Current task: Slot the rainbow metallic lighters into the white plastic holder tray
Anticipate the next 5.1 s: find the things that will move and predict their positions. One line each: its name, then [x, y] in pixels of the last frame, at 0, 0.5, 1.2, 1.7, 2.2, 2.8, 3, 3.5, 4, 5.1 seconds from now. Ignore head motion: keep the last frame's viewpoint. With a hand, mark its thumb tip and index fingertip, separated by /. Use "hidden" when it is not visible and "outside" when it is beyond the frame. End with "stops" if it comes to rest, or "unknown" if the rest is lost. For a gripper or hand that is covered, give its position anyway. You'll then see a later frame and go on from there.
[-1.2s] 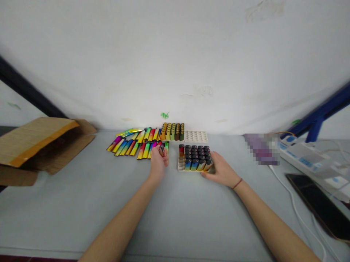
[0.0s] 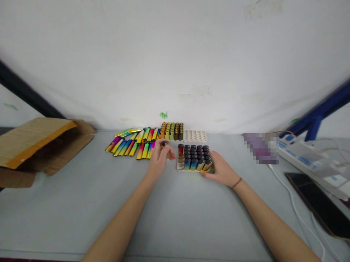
gold rainbow lighter: [163, 145] [174, 153] [180, 156] [181, 156] [181, 156] [181, 156] [181, 156] [181, 156] [181, 156] hidden
magenta rainbow lighter: [140, 151] [140, 151] [140, 151] [145, 145] [150, 139] [150, 147] [147, 148] [146, 147] [142, 147] [180, 156]
left hand: [169, 144]/[169, 143] [180, 155]/[182, 150] [180, 154]/[182, 150] [153, 147]/[150, 151] [150, 138]/[150, 140] [145, 136]/[152, 149] [143, 140]/[149, 150] [142, 141]/[148, 150] [139, 137]/[145, 147] [180, 157]/[181, 152]

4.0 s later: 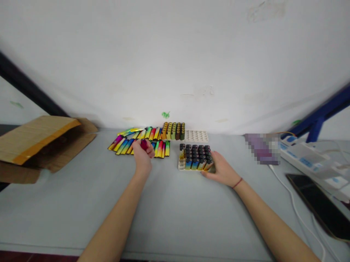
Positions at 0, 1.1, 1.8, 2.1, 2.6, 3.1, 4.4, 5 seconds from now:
magenta rainbow lighter: [144, 146] [181, 155] stops
red rainbow lighter: [160, 149] [160, 149] [160, 149] [159, 148] [158, 148] [158, 141] [155, 147] [156, 147]
left hand: [141, 136]/[147, 146] [181, 156]/[183, 151] [180, 156]/[185, 151] [164, 144]/[167, 141] [161, 148]/[158, 144] [162, 142]/[160, 139] [152, 141]/[157, 150] [151, 136]/[158, 149]

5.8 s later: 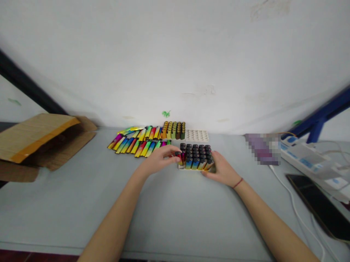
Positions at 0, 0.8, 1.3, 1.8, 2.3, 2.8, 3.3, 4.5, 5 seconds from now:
green rainbow lighter: [168, 143] [168, 143] [168, 143] [169, 148] [169, 146] [163, 146] [157, 147] [157, 148] [163, 148]
left hand: [180, 159]/[182, 155] [182, 160]/[183, 158] [157, 140]/[157, 142] [173, 151]/[170, 148] [168, 146]/[170, 145] [160, 134]/[167, 144] [152, 136]/[159, 149] [155, 141]/[159, 149] [159, 138]/[165, 148]

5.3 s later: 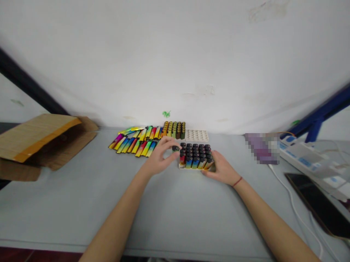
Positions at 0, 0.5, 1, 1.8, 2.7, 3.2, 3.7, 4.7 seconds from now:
white holder tray filled with lighters: [197, 159] [197, 159] [197, 159] [197, 159] [197, 158] [207, 157] [226, 144] [222, 132]
green rainbow lighter: [175, 148] [179, 161] [181, 161] [182, 162] [182, 162] [193, 160] hidden hidden
purple rainbow lighter: [164, 146] [164, 146] [164, 146] [166, 149] [164, 146] [163, 147] [153, 138] [144, 140]
left hand: [179, 153]/[180, 150] [180, 165]/[182, 161] [183, 163]/[181, 162] [169, 151]/[167, 149] [161, 134]/[167, 143] [160, 134]/[167, 147] [156, 139]/[155, 135] [153, 141]/[152, 136]
right hand: [202, 171]/[203, 152] [202, 171]/[203, 153] [202, 171]/[202, 152] [202, 171]/[203, 152] [201, 171]/[203, 152] [213, 170]/[213, 153] [227, 155]/[232, 150] [222, 142]/[237, 135]

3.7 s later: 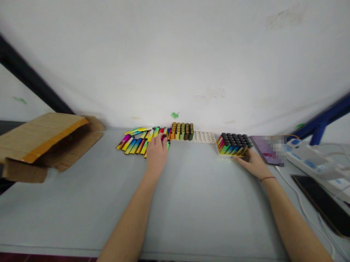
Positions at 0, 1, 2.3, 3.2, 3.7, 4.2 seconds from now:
white holder tray filled with lighters: [234, 146] [228, 134] [221, 134] [206, 132] stops
white plastic holder tray: [205, 137] [205, 137] [207, 157] [203, 158] stops
purple rainbow lighter: [163, 138] [153, 141] [151, 147] [151, 147] [151, 144] [173, 144]
left hand: [165, 140]/[163, 136] [162, 142]/[160, 137] [200, 168]/[207, 165] [185, 150]/[186, 147] [152, 142]/[150, 142] [171, 139]/[174, 144]
right hand: [234, 156]/[238, 151] [229, 143]/[243, 137] [225, 144]/[226, 139] [204, 172]/[206, 153] [205, 170]/[205, 154] [206, 168]/[206, 153]

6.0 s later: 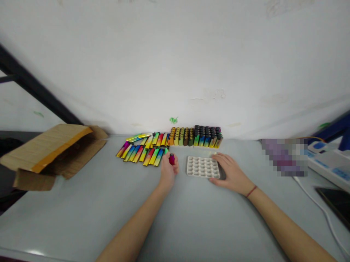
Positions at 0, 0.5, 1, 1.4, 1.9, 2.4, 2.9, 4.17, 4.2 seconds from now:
purple rainbow lighter: [172, 159] [180, 153] [213, 155] stops
green rainbow lighter: [166, 151] [166, 151] [166, 151] [166, 151] [169, 153] [181, 155] [172, 149] [175, 157] [175, 157]
left hand: [168, 150]/[172, 162] [183, 152]/[183, 151] [214, 156]/[215, 152] [215, 157]/[216, 151] [172, 149]/[168, 149] [177, 156]/[178, 158] [177, 145]/[177, 148] [171, 149]/[175, 160] [171, 149]/[175, 160]

